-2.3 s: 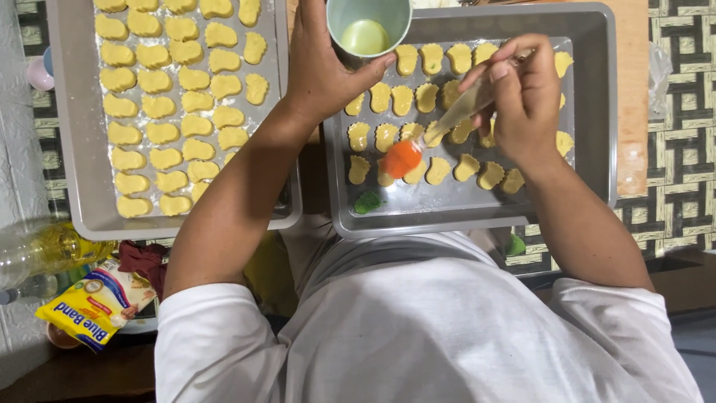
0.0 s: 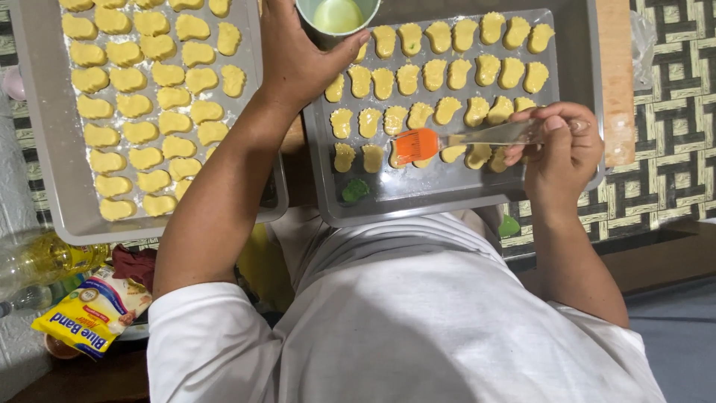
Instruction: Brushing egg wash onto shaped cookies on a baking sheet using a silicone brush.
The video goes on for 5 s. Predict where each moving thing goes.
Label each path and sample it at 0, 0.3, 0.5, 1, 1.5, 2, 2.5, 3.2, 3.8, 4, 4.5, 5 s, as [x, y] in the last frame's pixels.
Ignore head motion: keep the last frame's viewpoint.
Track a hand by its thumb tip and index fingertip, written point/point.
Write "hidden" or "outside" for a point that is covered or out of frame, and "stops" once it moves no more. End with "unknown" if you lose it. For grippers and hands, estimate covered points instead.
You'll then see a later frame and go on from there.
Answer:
pale green cup: [337, 13] [336, 15] [337, 13] [337, 11] [379, 43] [381, 47] [374, 34] [363, 28] stops
orange silicone brush with clear handle: [481, 137] [482, 138] [498, 129] [505, 136] [431, 78] [398, 89] [503, 86] [555, 124] [550, 123] [570, 127] [564, 129] [611, 125]
left hand: [365, 31]/outside [365, 29]/outside [366, 31]/outside [365, 30]/outside [393, 78]/outside [391, 80]/outside [394, 74]/outside [376, 64]/outside [377, 63]/outside [374, 62]/outside [375, 59]/outside [380, 54]/outside
right hand: [554, 115]/[543, 118] [555, 116]/[545, 120] [583, 108]/[572, 114] [582, 107]/[571, 114] [494, 138]/[476, 123] [411, 132]/[414, 129] [622, 118]/[616, 111] [643, 101]/[632, 108] [639, 94]/[631, 101] [670, 99]/[662, 102] [652, 99]/[646, 102] [715, 100]/[703, 105]

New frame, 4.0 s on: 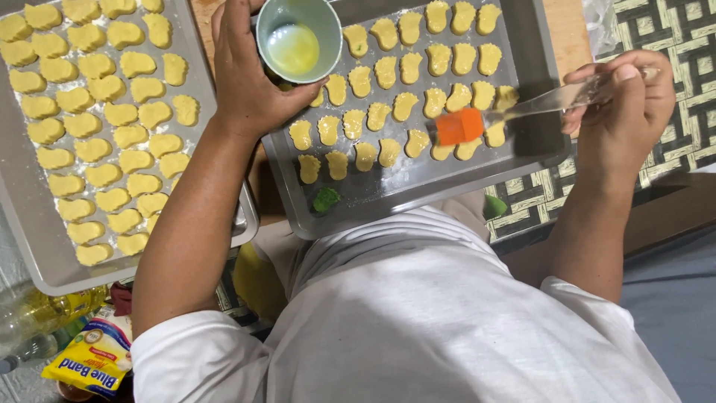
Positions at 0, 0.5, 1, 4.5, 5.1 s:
orange silicone brush with clear handle: [526, 107] [521, 110] [566, 99] [395, 146] [380, 161]
right hand: [616, 66]/[608, 70] [601, 67]/[595, 72] [662, 61]/[651, 67] [457, 99]/[453, 108] [422, 119]/[417, 122]

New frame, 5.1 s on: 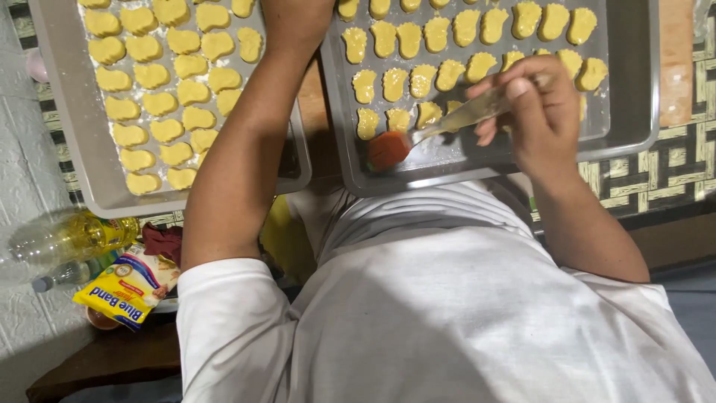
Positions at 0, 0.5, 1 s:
orange silicone brush with clear handle: [453, 121] outside outside
right hand: [512, 77]/[505, 80] outside [535, 49]/[519, 49]

